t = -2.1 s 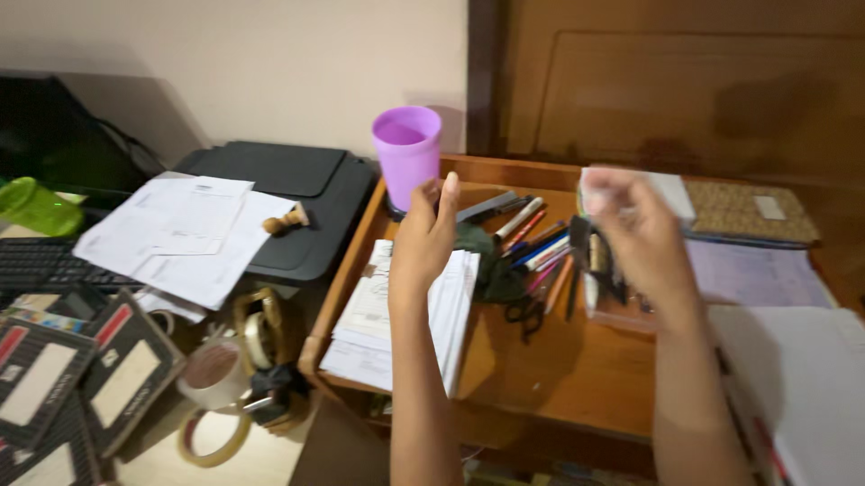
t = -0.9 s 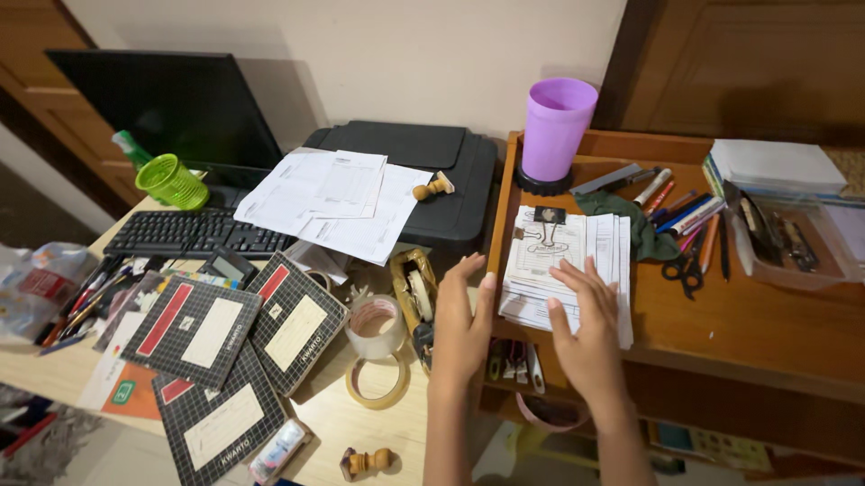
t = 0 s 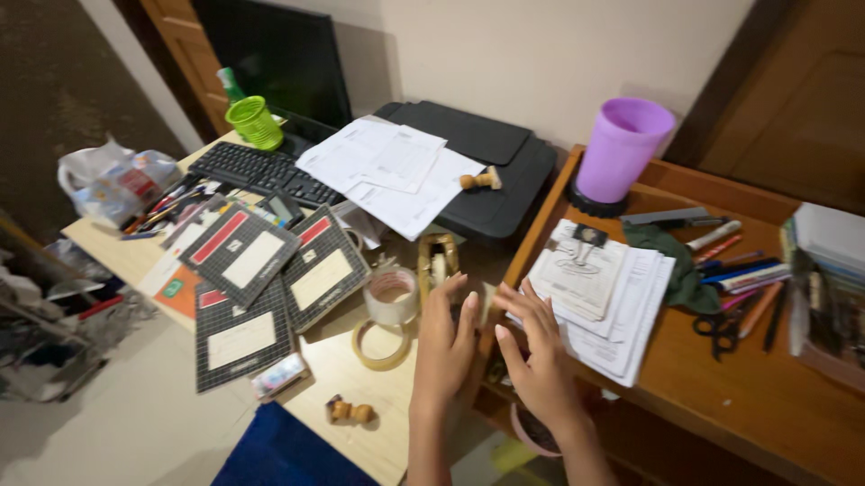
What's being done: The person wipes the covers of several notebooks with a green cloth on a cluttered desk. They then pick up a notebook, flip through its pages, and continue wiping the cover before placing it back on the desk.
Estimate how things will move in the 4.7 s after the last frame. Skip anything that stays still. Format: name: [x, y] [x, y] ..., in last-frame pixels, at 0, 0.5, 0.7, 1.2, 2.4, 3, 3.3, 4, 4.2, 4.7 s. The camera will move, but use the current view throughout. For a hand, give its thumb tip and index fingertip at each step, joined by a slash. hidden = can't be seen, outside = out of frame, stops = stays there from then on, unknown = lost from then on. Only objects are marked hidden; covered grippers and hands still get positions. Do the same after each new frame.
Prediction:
black grid notebook with red label: [239, 252] [239, 252] [239, 252] [239, 252] [224, 239] [240, 229] [282, 246] [314, 272] [320, 274] [377, 280]
left hand: [472, 298]/[462, 278] [325, 309]/[322, 289] [291, 317]/[289, 301] [272, 318]/[266, 306] [215, 260]/[202, 255] [231, 258]/[219, 244] [261, 269]/[260, 256] [290, 280]/[289, 271] [295, 274]/[297, 265] [344, 270]/[354, 258]
right hand: [500, 328]/[497, 299] [376, 320]/[378, 294] [353, 317]/[359, 291] [354, 284]/[365, 255] [267, 250]/[275, 227] [285, 252]/[292, 233] [306, 265]/[321, 242] [335, 299]/[347, 276] [343, 305]/[355, 280] [417, 320]/[434, 289]

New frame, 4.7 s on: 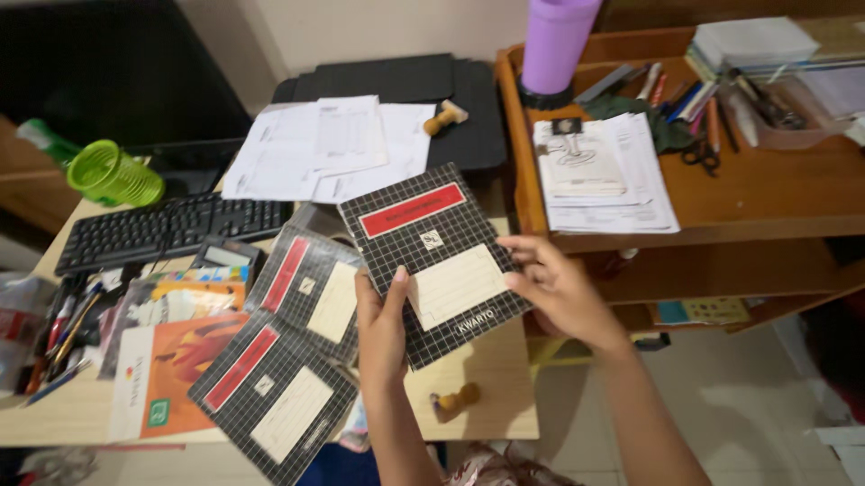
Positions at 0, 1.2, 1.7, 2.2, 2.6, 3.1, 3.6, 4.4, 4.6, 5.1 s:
black grid notebook with red label: [437, 263] [603, 199] [577, 207] [549, 235] [548, 242] [505, 221] [554, 225] [505, 214] [496, 204] [561, 209]
dark green cloth: [646, 119] [652, 105] [662, 186] [615, 205] [561, 175] [555, 208] [620, 290] [576, 311] [574, 314] [622, 275]
left hand: [398, 272]/[391, 257] [561, 198]/[546, 185] [538, 202]/[548, 184] [509, 226]/[529, 202] [482, 236]/[504, 212] [448, 235]/[470, 211] [549, 249]/[518, 225] [514, 243]/[481, 215] [497, 233]/[446, 214] [559, 231]/[510, 197]
right hand: [507, 279]/[499, 242] [668, 100]/[675, 96] [582, 219]/[593, 204] [541, 220]/[545, 154] [550, 210]/[556, 159] [529, 259]/[539, 206] [641, 217]/[587, 202] [549, 260]/[545, 241] [552, 264]/[547, 249] [649, 249]/[630, 243]

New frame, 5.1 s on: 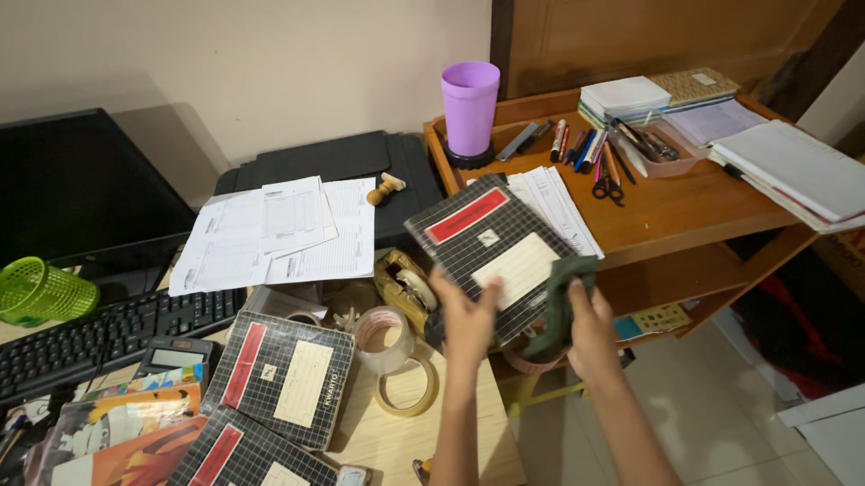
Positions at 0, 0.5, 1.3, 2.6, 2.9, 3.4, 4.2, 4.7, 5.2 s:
black grid notebook with red label: [497, 257] [525, 230] [497, 255] stops
black grid notebook with red label: [246, 456] [246, 456] [246, 456] outside outside outside [296, 352] [350, 326] [379, 314]
dark green cloth: [558, 308] [573, 284] [478, 310] outside outside [257, 440] [304, 368] [328, 340] [310, 363]
left hand: [495, 278]/[448, 254] [522, 265]/[478, 247] [372, 322]/[350, 311] outside outside outside [243, 416]/[249, 365] [293, 378]/[305, 332] [306, 368]/[332, 324]
right hand: [576, 280]/[560, 277] [585, 260]/[573, 268] [479, 285]/[473, 276] [241, 469]/[254, 444] [241, 465]/[247, 441] [255, 406]/[243, 399] [312, 349]/[276, 315] [324, 317]/[295, 275] [294, 360]/[251, 337]

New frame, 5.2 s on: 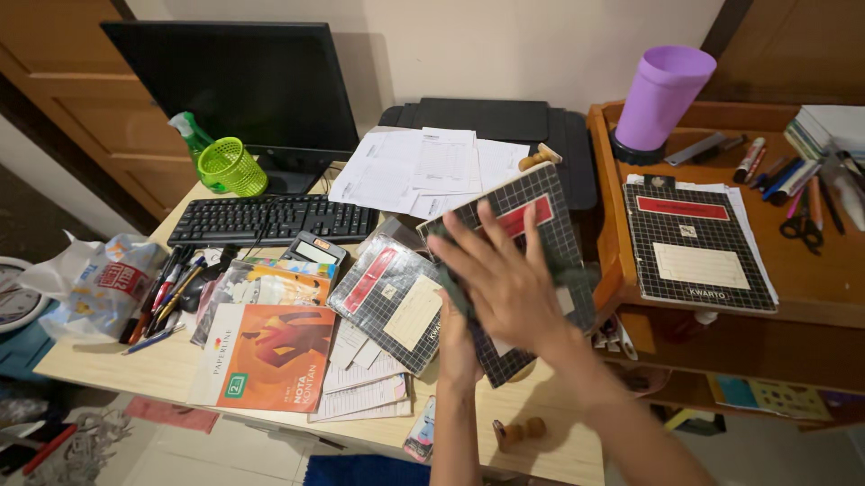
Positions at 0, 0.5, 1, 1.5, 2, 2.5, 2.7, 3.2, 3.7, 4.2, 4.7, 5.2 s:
black grid notebook with red label: [511, 270] [509, 270] [484, 283] [507, 281] [479, 301] [483, 311] [482, 313] [478, 314] [461, 317] [441, 311] [450, 294] [642, 245]
dark green cloth: [473, 283] [472, 279] [537, 270] [561, 280] [490, 287] [462, 284] [484, 283] [483, 276] [463, 274] [445, 320] [523, 381] [673, 367]
left hand: [444, 291]/[470, 263] [449, 292]/[472, 263] [416, 292]/[444, 262] [515, 282]/[464, 242] [448, 293]/[486, 277] [431, 291]/[474, 275] [425, 290]/[468, 268] [424, 301]/[460, 276] [400, 308]/[435, 283] [395, 317]/[424, 295] [437, 314]/[470, 302] [644, 297]/[641, 264]
right hand: [456, 276]/[435, 242] [470, 279]/[473, 227] [533, 265]/[530, 249] [562, 277]/[559, 273] [486, 289]/[515, 253] [444, 331]/[434, 278] [461, 277]/[463, 231] [468, 256]/[479, 208] [452, 279]/[463, 232] [446, 334]/[449, 288] [506, 357]/[495, 327] [707, 313]/[715, 301]

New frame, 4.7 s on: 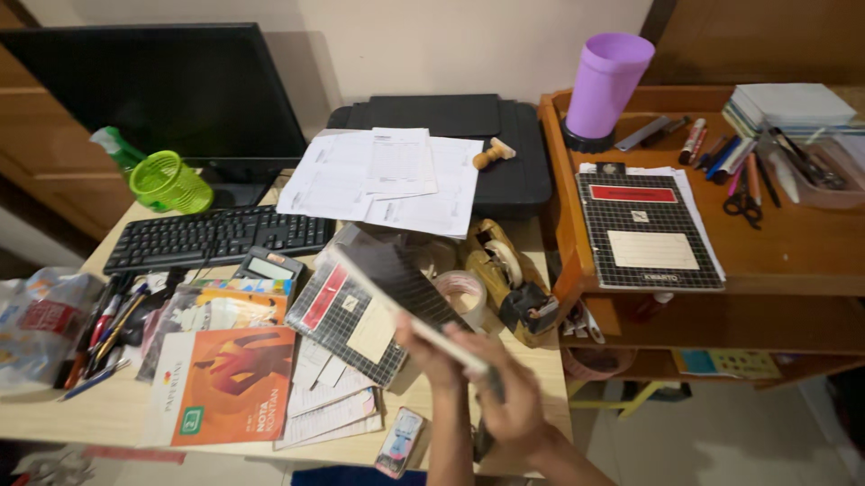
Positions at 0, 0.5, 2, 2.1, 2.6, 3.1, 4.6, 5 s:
black grid notebook with red label: [412, 304] [599, 237] [646, 233] stops
glossy black grid notebook with red label: [351, 321] [351, 321] [351, 321] [351, 321] [365, 314] [361, 320] [425, 278] [448, 276]
dark green cloth: [489, 392] [636, 358] [636, 344] [617, 346] [474, 352] [444, 348] [473, 279] [438, 309]
left hand: [401, 326]/[433, 310] [602, 294]/[597, 260] [571, 269]/[558, 256] [515, 268]/[515, 264] [335, 326]/[322, 327] [324, 342]/[306, 351] [383, 318]/[411, 284] [400, 318]/[433, 286]
right hand: [470, 368]/[457, 339] [664, 302]/[671, 289] [690, 292]/[656, 303] [665, 285]/[630, 292] [457, 303]/[450, 293] [419, 313]/[424, 292] [468, 287]/[463, 238] [438, 344]/[416, 302]

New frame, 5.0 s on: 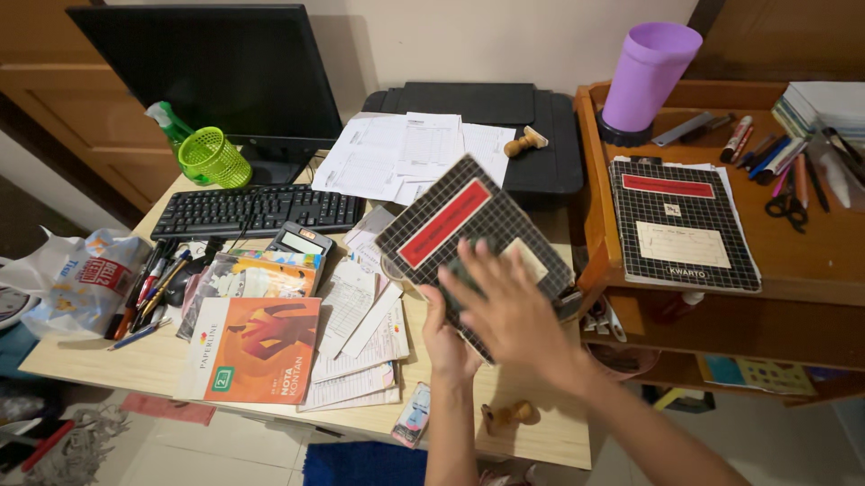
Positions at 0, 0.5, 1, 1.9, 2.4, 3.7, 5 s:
glossy black grid notebook with red label: [473, 254] [490, 267] [487, 276] [502, 267] [485, 266] [490, 272] [504, 295]
dark green cloth: [462, 279] [457, 264] [486, 273] [556, 306] [476, 296] [448, 259] [604, 298]
left hand: [424, 289]/[458, 261] [425, 289]/[460, 258] [427, 297]/[464, 269] [470, 266]/[410, 253] [439, 307]/[484, 290] [405, 305]/[432, 265] [415, 289]/[453, 266]
right hand: [460, 314]/[442, 272] [448, 304]/[430, 262] [455, 272]/[451, 225] [554, 230]/[547, 235] [480, 334]/[476, 298] [430, 329]/[405, 289] [582, 272]/[564, 257]

